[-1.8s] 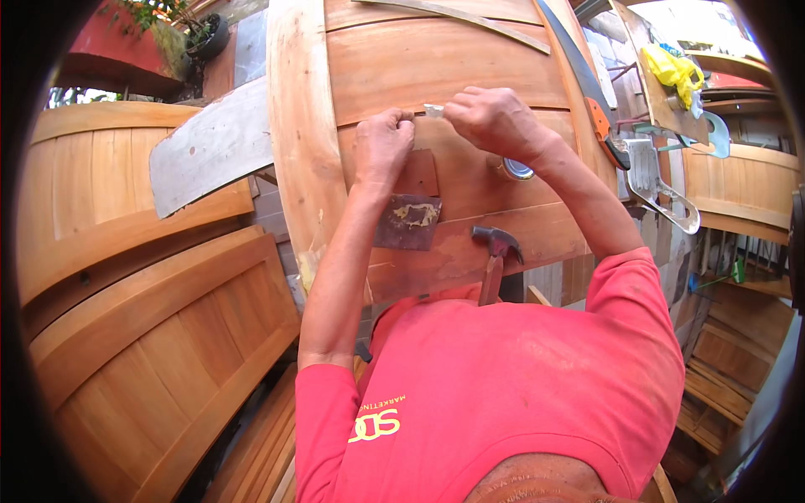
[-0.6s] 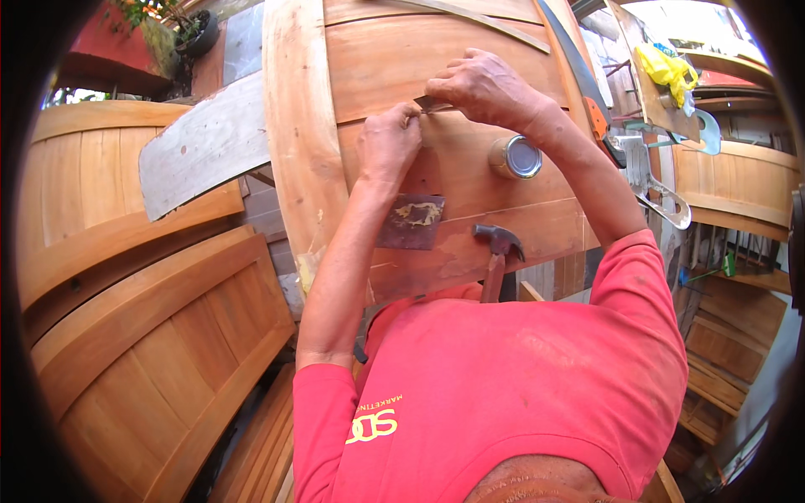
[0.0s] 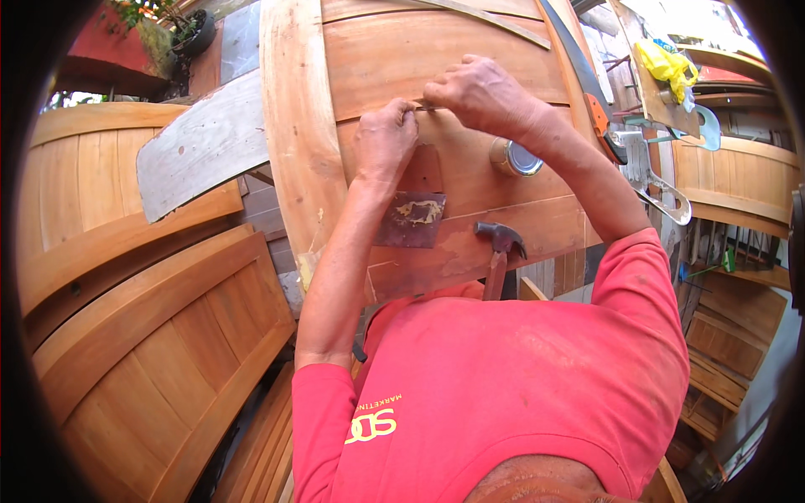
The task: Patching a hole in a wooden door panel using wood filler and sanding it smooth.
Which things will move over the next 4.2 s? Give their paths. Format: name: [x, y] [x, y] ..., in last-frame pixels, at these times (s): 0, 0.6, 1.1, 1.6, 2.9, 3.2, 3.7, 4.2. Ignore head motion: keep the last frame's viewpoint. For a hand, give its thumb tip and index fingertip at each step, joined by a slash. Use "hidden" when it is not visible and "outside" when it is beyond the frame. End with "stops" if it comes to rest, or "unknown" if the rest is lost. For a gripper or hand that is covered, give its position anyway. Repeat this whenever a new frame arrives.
claw hammer with wooden handle: [498, 254] [498, 254] [498, 254] [498, 254] [499, 249] [501, 245] [477, 188] [417, 87]
speckled metal scraper blade: [429, 104] [432, 121] [473, 158] [558, 167] [555, 183] [555, 183] [555, 183] hidden
left hand: [411, 111]/[411, 108] [408, 111]/[410, 109] [417, 111]/[413, 107] [443, 116]/[444, 110] [293, 325]/[297, 318] [297, 305]/[304, 299] [301, 301]/[308, 299] [308, 305]/[315, 303]
right hand: [443, 101]/[444, 96] [454, 144]/[439, 122] [495, 191]/[489, 167] [567, 159]/[576, 145] [500, 262]/[516, 233] [487, 272]/[517, 238] [480, 220]/[485, 183] [425, 104]/[413, 75]

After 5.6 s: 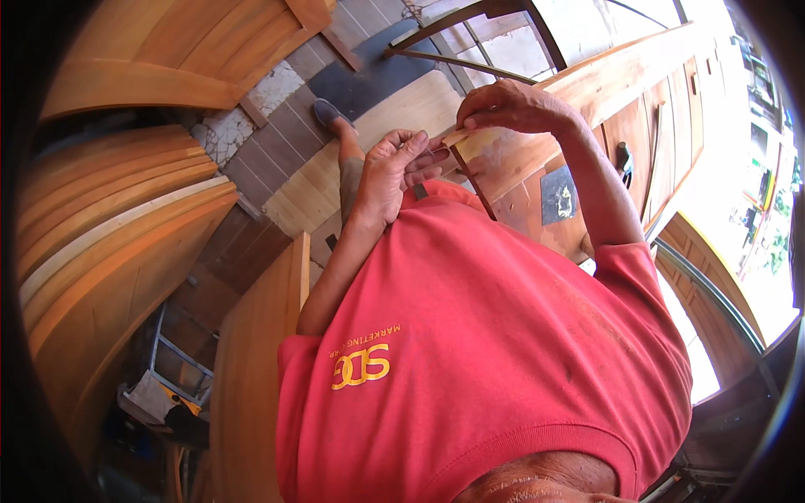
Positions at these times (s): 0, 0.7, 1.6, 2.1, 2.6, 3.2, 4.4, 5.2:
left hand: [421, 133]/[422, 139] [419, 131]/[422, 137] [429, 136]/[428, 139] [411, 117]/[415, 126] [448, 117]/[446, 122] [456, 120]/[454, 127] [457, 119]/[457, 126] [445, 117]/[446, 125]
right hand: [469, 125]/[466, 124] [468, 125]/[462, 121] [462, 130]/[461, 125] [470, 117]/[471, 117] [476, 117]/[476, 118] [479, 127]/[477, 126] [547, 102]/[541, 97] [506, 119]/[499, 104]

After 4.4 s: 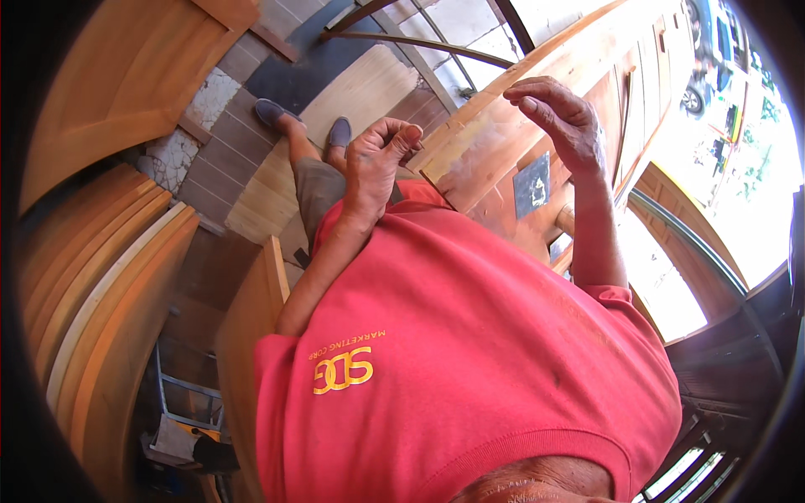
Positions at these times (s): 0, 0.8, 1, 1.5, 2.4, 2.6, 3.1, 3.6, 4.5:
left hand: [417, 130]/[417, 135] [404, 131]/[405, 137] [404, 132]/[406, 136] [408, 133]/[410, 137] [398, 131]/[401, 137] [399, 130]/[402, 136] [397, 125]/[397, 130] [417, 125]/[416, 128] [419, 127]/[419, 129]
right hand: [520, 105]/[511, 96] [475, 129]/[465, 112] [472, 127]/[462, 110] [542, 119]/[540, 106] [585, 162]/[592, 156] [591, 166]/[599, 159] [587, 168]/[596, 162] [582, 169]/[592, 162] [592, 159]/[590, 165]

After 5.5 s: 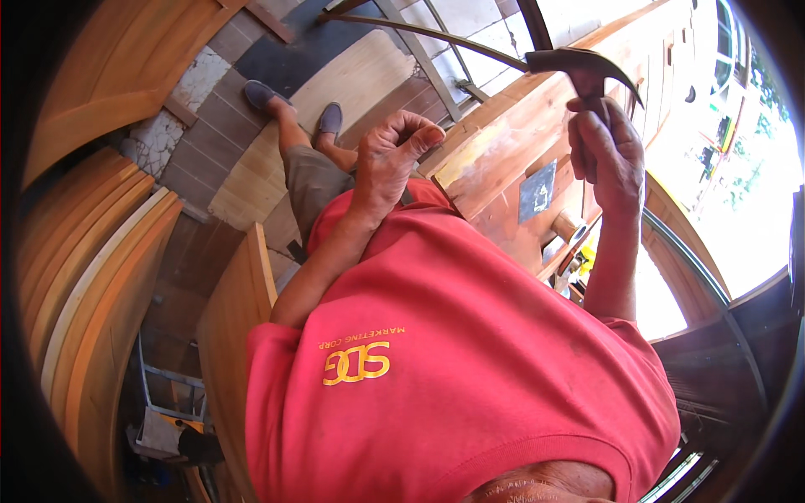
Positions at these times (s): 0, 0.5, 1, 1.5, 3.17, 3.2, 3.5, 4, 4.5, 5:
claw hammer with wooden handle: [589, 91] [547, 82] [529, 81] [483, 88] [446, 84] [445, 88] [427, 37] [442, 91] [410, 18] [446, 93]
left hand: [440, 132]/[437, 131] [436, 127]/[435, 131] [442, 133]/[436, 134] [443, 144]/[440, 141] [427, 147]/[443, 145] [427, 148]/[444, 146] [429, 149]/[449, 150] stops
right hand: [585, 113]/[570, 105] [538, 114]/[538, 101] [526, 115]/[529, 96] [506, 123]/[488, 67] [480, 99]/[457, 76] [479, 100]/[456, 76] [465, 57]/[437, 28] [471, 98]/[441, 73] [456, 37]/[427, 7] [476, 94]/[445, 74]

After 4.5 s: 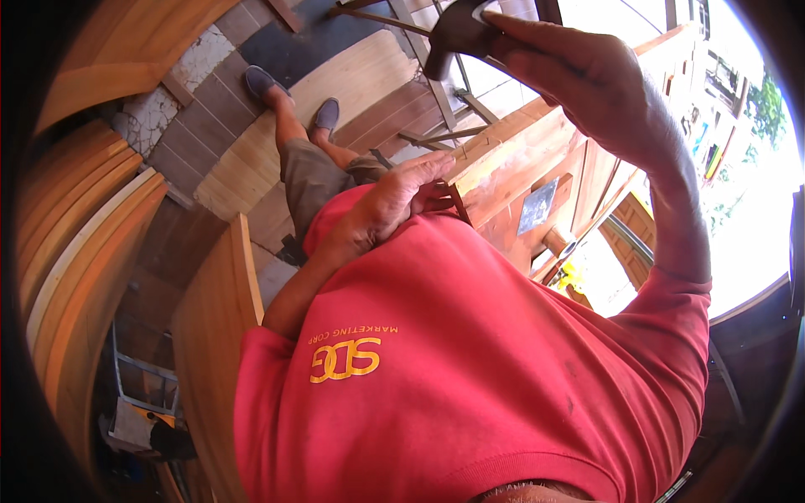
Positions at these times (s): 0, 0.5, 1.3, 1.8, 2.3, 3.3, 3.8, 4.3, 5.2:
claw hammer with wooden handle: [468, 38] [483, 110] [481, 119] [616, 181] [577, 179] [581, 187] stops
metal scraper smeared with yellow filler: [537, 206] [537, 206] [537, 206] [537, 206] [537, 206] [535, 203] [550, 226] [519, 248] [519, 239]
left hand: [448, 157]/[469, 160] [447, 156]/[465, 162] [440, 152]/[460, 152] [445, 173]/[438, 152] [436, 169]/[435, 148] [388, 162]/[387, 138] [390, 211]/[390, 189] [492, 231]/[500, 214] [534, 240]/[556, 230]
right hand: [510, 66]/[486, 31] [512, 116]/[485, 92] [507, 130]/[483, 100] [618, 180]/[612, 171] [578, 177]/[574, 170] [512, 203]/[535, 210] [533, 228]/[536, 227] [528, 238]/[531, 235] [539, 234]/[563, 227]

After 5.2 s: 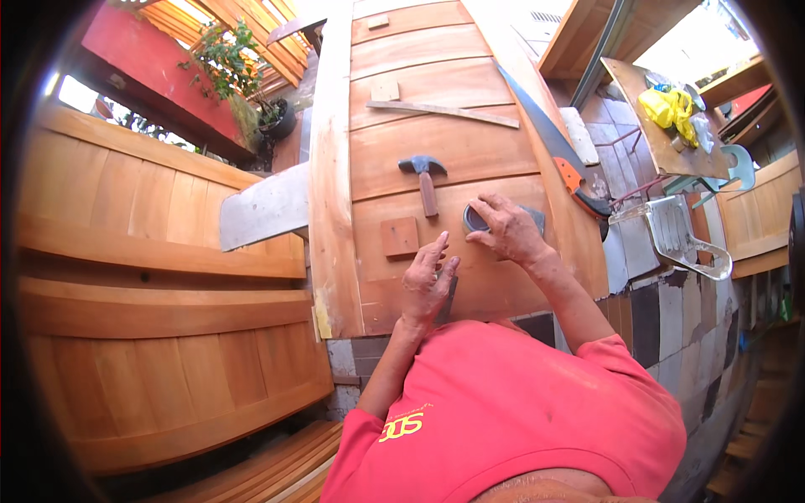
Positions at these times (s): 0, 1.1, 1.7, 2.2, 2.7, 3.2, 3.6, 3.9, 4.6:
metal scraper smeared with yellow filler: [448, 299] [448, 299] [448, 299] [448, 299] [448, 299] [448, 299] [448, 299] [448, 299] [431, 289]
round metal tin lid: [477, 216] [504, 219] [539, 239] stops
left hand: [455, 260]/[446, 232] [484, 236]/[463, 203] [487, 236]/[468, 201] [490, 236]/[462, 195] [458, 218]/[421, 188] [354, 337]/[345, 329] [341, 312]/[323, 298] [345, 323]/[323, 305] [359, 351]/[333, 336]
right hand: [472, 239]/[476, 202] [502, 227]/[512, 223] [542, 260]/[546, 257] [546, 253]/[551, 245] [555, 290]/[563, 279] [543, 329]/[548, 317] [516, 322]/[516, 310] [490, 300]/[490, 283] [453, 287]/[466, 260]

